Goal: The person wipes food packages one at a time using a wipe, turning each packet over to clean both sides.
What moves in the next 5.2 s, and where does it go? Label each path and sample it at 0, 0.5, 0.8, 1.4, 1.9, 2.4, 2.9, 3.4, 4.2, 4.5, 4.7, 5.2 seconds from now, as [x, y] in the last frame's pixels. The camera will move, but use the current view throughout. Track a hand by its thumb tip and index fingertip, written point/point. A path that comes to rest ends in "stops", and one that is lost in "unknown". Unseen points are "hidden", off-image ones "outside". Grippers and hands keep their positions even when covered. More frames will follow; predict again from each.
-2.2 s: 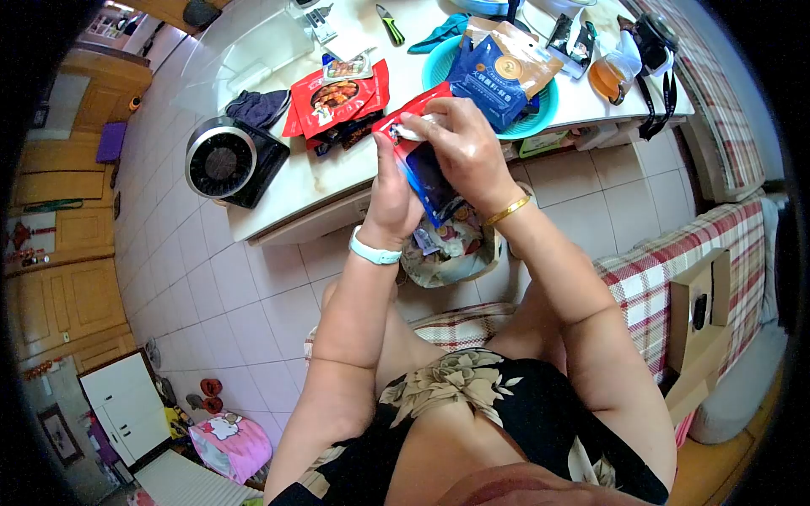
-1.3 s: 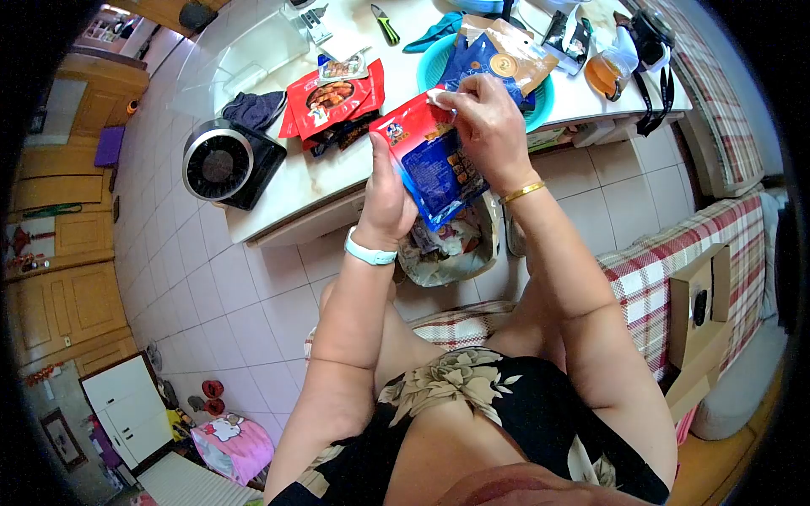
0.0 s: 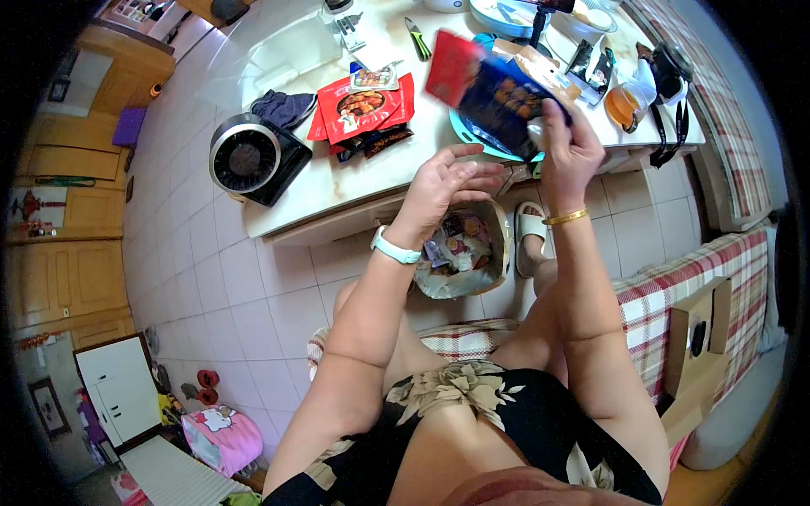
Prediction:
red and blue food packet: [494, 96] [510, 99] stops
blue and beige soup packet: [372, 77] [372, 77] [372, 77] [369, 74] [327, 90] [414, 132] [398, 134] [425, 156] [440, 158] [430, 150] [451, 126] [413, 152]
white wipe: hidden hidden hidden hidden [480, 156] [447, 112] [372, 156] [420, 114] [474, 115] [484, 108] [509, 103] [425, 186]
left hand: [472, 160]/[481, 148] [417, 133]/[412, 120] [366, 84]/[355, 82] [361, 80]/[345, 86] [283, 94]/[302, 75] [377, 131]/[402, 111] [341, 140]/[367, 107] [380, 148]/[408, 113] [384, 141]/[419, 112] [366, 139]/[401, 111] [371, 138]/[399, 116] [351, 136]/[410, 116]
right hand: [545, 105]/[545, 93] [469, 144]/[478, 141] [463, 151]/[476, 153] [471, 153]/[484, 156] [482, 116]/[473, 140] [459, 133]/[462, 108] [397, 191]/[381, 171] [438, 147]/[427, 122] [487, 126]/[479, 111] [478, 109]/[461, 120] [486, 110]/[481, 102] [432, 170]/[427, 160]

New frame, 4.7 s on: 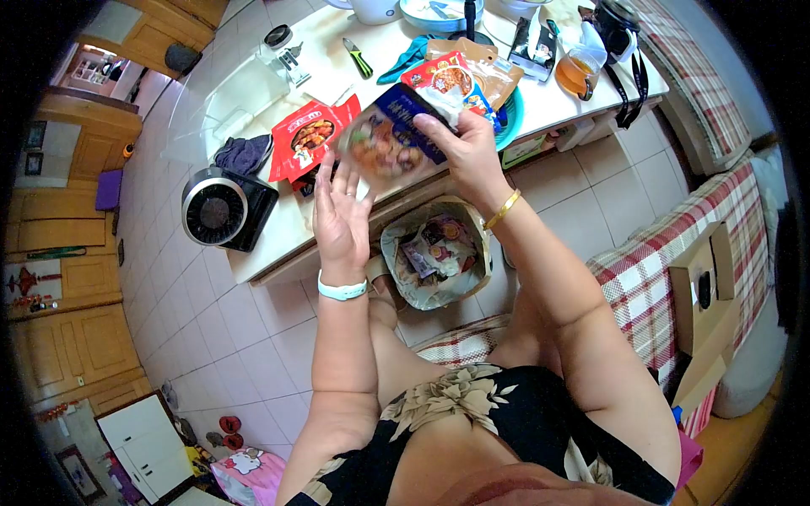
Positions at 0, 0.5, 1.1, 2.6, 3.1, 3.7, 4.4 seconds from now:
blue and beige soup packet: [390, 143] [361, 177] [376, 179] [345, 178] [396, 186] [356, 179] [331, 177]
white wipe: [440, 105] [373, 210] [361, 184] [342, 231] [383, 141] [414, 141] [352, 219]
left hand: [315, 174]/[340, 145] [297, 176]/[351, 142] [321, 176]/[368, 146] [289, 182]/[337, 142] [364, 184]/[393, 162] [312, 186]/[351, 143] [291, 191]/[317, 157]
right hand: [417, 120]/[413, 111] [376, 193]/[369, 184] [376, 197]/[363, 184] [366, 242]/[356, 241] [407, 165]/[389, 147] [429, 151]/[417, 141] [373, 228]/[357, 220]

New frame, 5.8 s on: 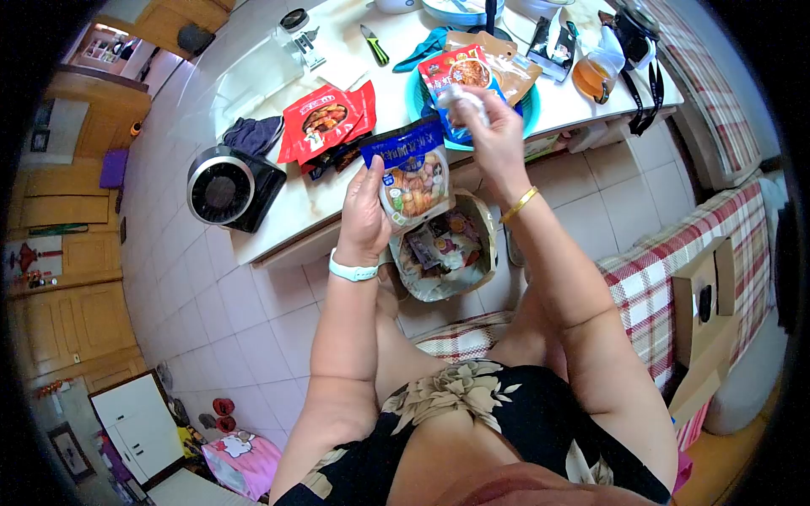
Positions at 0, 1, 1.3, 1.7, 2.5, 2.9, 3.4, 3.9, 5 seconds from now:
blue and beige soup packet: [410, 175] [410, 188] [397, 167] [379, 165] [460, 93] stops
large red food packet: [320, 121] [320, 121] [320, 121] [320, 121] [313, 123] [314, 124] [303, 134] [329, 156] [312, 152]
white wipe: [461, 104] [393, 143] [453, 105] [417, 135] [434, 120] [418, 147] [385, 175] [396, 164] [435, 127]
left hand: [376, 155]/[405, 146] [372, 157]/[394, 139] [349, 152]/[382, 134] [338, 154]/[374, 137] [322, 162]/[312, 138] [317, 151]/[315, 147] [299, 150]/[303, 150] [360, 179]/[361, 179] [304, 157]/[325, 132]
right hand: [456, 101]/[450, 91] [412, 152]/[394, 126] [466, 103]/[452, 92] [412, 155]/[410, 145] [441, 127]/[435, 108] [407, 158]/[413, 151] [364, 177]/[358, 188] [370, 163]/[370, 172] [403, 130]/[406, 125]

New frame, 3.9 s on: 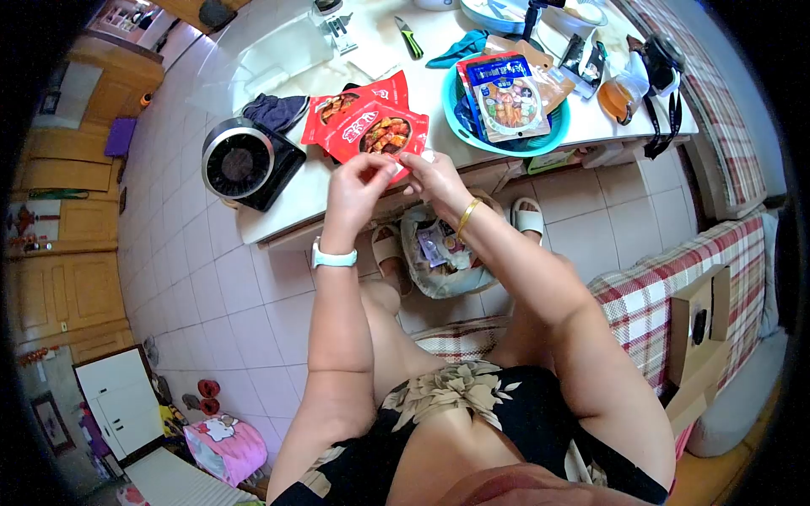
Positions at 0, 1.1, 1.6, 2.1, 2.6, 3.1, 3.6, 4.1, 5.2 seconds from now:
large red food packet: [376, 137] [365, 127] [358, 125] [397, 129] [430, 145] [413, 143] [434, 157] [431, 161] [446, 174]
white wipe: [427, 157] [476, 125] [484, 97] [413, 156] [469, 110] [441, 135] [428, 131] [422, 134] [477, 94]
left hand: [391, 167]/[391, 168] [340, 136]/[362, 114] [330, 133]/[363, 110] [356, 139]/[401, 118] [399, 144]/[433, 131] [374, 143]/[415, 127] [402, 151]/[432, 132] [380, 146]/[426, 130] [412, 155]/[435, 138]
right hand: [401, 153]/[399, 162] [446, 123]/[448, 119] [483, 104]/[478, 81] [422, 164]/[417, 154] [475, 112]/[474, 105] [440, 139]/[437, 129] [442, 143]/[437, 126] [442, 153]/[431, 135] [491, 117]/[486, 103]

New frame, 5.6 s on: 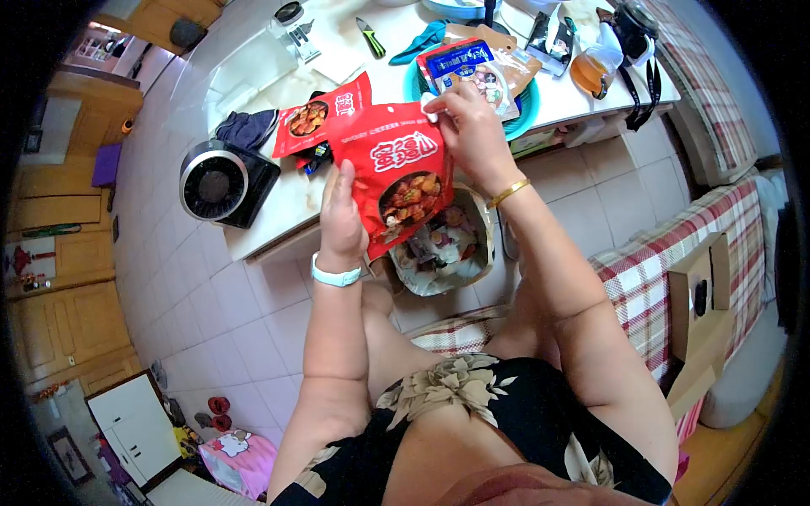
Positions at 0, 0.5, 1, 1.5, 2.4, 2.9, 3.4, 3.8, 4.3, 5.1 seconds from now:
large red food packet: [395, 173] [386, 169] [389, 165] [384, 165] [352, 158] [333, 156] [376, 100] [326, 148] [352, 152] [327, 150]
white wipe: [429, 104] [415, 96] [444, 94] [417, 93] [349, 209] [410, 111] [378, 145] [350, 178] [376, 125] [356, 211]
left hand: [343, 159]/[360, 138] [327, 160]/[346, 140] [327, 156]/[349, 135] [326, 157]/[340, 135] [296, 160]/[328, 136] [267, 167]/[294, 138] [357, 161]/[304, 131] [313, 171]/[355, 146] [324, 159]/[367, 133] [272, 169]/[304, 137]
right hand: [443, 113]/[435, 107] [438, 98]/[420, 93] [441, 100]/[435, 95] [435, 109]/[427, 90] [365, 218]/[350, 208] [423, 114]/[412, 112] [428, 117]/[424, 102] [371, 210]/[356, 192] [396, 154]/[379, 135] [387, 230]/[380, 224]

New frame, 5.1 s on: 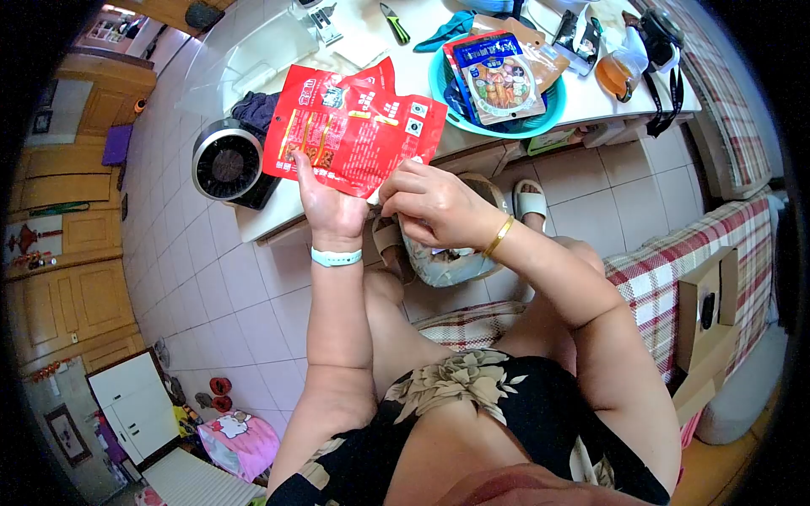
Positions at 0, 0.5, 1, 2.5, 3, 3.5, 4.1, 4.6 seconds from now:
large red food packet: [349, 133] [352, 134] [373, 127] [413, 143] [376, 132] [377, 127] [366, 130] [380, 130]
white wipe: [377, 196] [442, 100] [372, 193] [376, 170] [416, 180] [404, 135] [443, 108] [431, 111]
left hand: [291, 149]/[325, 118] [292, 147]/[330, 114] [311, 141]/[357, 114] [337, 140]/[391, 120] [304, 144]/[354, 109] [359, 138]/[385, 120] [331, 142]/[353, 122] [346, 139]/[373, 120]
right hand: [408, 218]/[402, 211] [465, 116]/[453, 108] [404, 202]/[388, 199] [403, 187]/[390, 181] [425, 175]/[421, 171] [423, 152]/[418, 143] [462, 114]/[458, 106] [444, 127]/[442, 118]

